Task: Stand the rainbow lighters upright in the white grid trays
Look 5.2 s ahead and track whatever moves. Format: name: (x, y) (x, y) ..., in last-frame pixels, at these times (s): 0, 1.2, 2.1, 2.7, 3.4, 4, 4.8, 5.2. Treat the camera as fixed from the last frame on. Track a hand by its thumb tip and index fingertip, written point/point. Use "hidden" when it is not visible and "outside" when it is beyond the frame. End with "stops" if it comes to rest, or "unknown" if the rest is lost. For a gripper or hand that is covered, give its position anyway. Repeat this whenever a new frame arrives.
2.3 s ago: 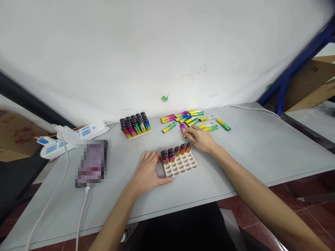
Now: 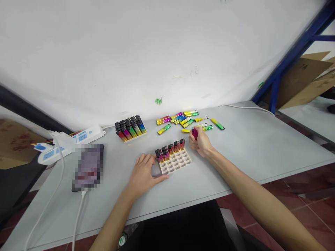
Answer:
pink-yellow lighter: (195, 134) (172, 152) stops
pink-yellow lighter: (164, 121) (164, 121) (164, 121) (165, 121) (184, 123) (197, 130) (195, 131) (193, 132)
right hand: (193, 126)/(195, 138) (175, 153)/(176, 151) (168, 120)/(168, 123) (168, 123)/(167, 122) (183, 125)/(184, 128) (197, 120)/(198, 135) (195, 121)/(197, 136) (194, 121)/(191, 134)

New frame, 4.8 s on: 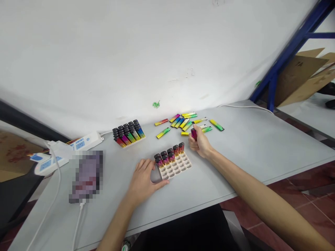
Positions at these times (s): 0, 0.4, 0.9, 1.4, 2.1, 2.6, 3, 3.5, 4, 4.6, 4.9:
pink-yellow lighter: (194, 134) (192, 134) (189, 148) (177, 152) stops
pink-yellow lighter: (175, 118) (175, 118) (175, 118) (175, 118) (174, 118) (181, 117) (194, 133) (198, 136) (203, 137) (199, 137) (202, 138)
right hand: (193, 123)/(196, 139) (192, 123)/(189, 137) (190, 145)/(190, 146) (179, 155)/(180, 152) (168, 123)/(178, 115) (175, 125)/(181, 111) (191, 131)/(192, 128) (194, 131)/(195, 133) (201, 127)/(203, 141) (198, 127)/(199, 140) (200, 129)/(204, 142)

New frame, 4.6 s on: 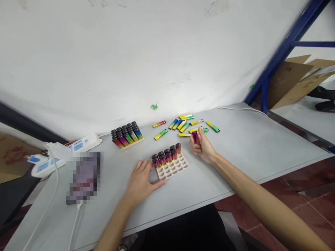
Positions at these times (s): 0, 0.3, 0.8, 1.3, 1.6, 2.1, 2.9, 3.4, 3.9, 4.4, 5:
pink-yellow lighter: (196, 138) (198, 139) (197, 139) (187, 145) (184, 148) (181, 150) (178, 149) stops
green-yellow lighter: (205, 130) (205, 130) (205, 130) (205, 130) (205, 130) (205, 130) (205, 130) (204, 130) (205, 133) (203, 131) (199, 141)
right hand: (195, 129)/(196, 141) (196, 131)/(200, 143) (196, 131)/(200, 143) (186, 142)/(186, 146) (185, 148)/(186, 145) (182, 152)/(184, 147) (186, 141)/(188, 147) (199, 131)/(208, 128) (202, 135)/(207, 133) (201, 134)/(201, 129) (194, 133)/(194, 135)

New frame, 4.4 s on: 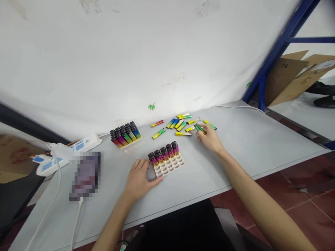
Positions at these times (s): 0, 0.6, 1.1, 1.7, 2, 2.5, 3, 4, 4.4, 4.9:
green-yellow lighter: (199, 129) (195, 139) (197, 137) (197, 137) (193, 139) (161, 164) (154, 165) stops
green-yellow lighter: (210, 125) (210, 125) (210, 125) (210, 125) (210, 125) (210, 125) (210, 125) (206, 127) (192, 136) (198, 138)
left hand: (162, 176)/(150, 172) (162, 175)/(150, 170) (162, 174)/(151, 168) (162, 174)/(151, 167) (162, 174)/(152, 167) (163, 175)/(154, 165) (163, 176)/(155, 165) (162, 175)/(153, 165) stops
right hand: (198, 133)/(198, 128) (190, 132)/(191, 134) (195, 129)/(198, 141) (195, 131)/(198, 141) (193, 132)/(188, 139) (161, 165)/(161, 159) (155, 167)/(158, 164) (204, 119)/(203, 121) (189, 130)/(191, 135) (196, 130)/(199, 142)

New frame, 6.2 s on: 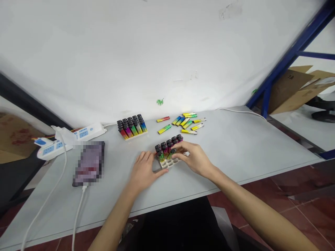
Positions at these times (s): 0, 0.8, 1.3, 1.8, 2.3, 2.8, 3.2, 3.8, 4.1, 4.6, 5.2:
green-yellow lighter: (164, 129) (164, 129) (164, 129) (174, 126) (195, 130) (196, 130) (196, 132) (194, 131) (192, 135) (176, 150) (173, 150)
right hand: (173, 155)/(171, 150) (169, 156)/(169, 153) (174, 122)/(174, 126) (171, 125)/(173, 124) (195, 120)/(190, 128) (197, 120)/(197, 135) (195, 125)/(198, 136) (194, 125)/(194, 137) (189, 129)/(190, 134) (179, 150)/(178, 145) (173, 155)/(173, 152)

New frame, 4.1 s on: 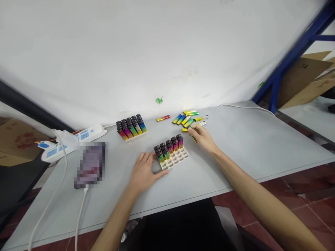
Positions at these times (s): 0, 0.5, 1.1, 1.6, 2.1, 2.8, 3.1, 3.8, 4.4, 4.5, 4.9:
green-yellow lighter: (193, 135) (175, 151) (172, 151) stops
green-yellow lighter: (188, 123) (188, 123) (188, 123) (188, 123) (188, 123) (189, 124) (192, 120) (195, 122) (197, 129) stops
right hand: (189, 128)/(190, 134) (178, 151)/(177, 146) (172, 156)/(173, 153) (179, 143)/(182, 149) (193, 120)/(191, 124) (192, 123)/(191, 125) (189, 124)/(195, 121) (193, 122)/(195, 118) (195, 120)/(196, 133) stops

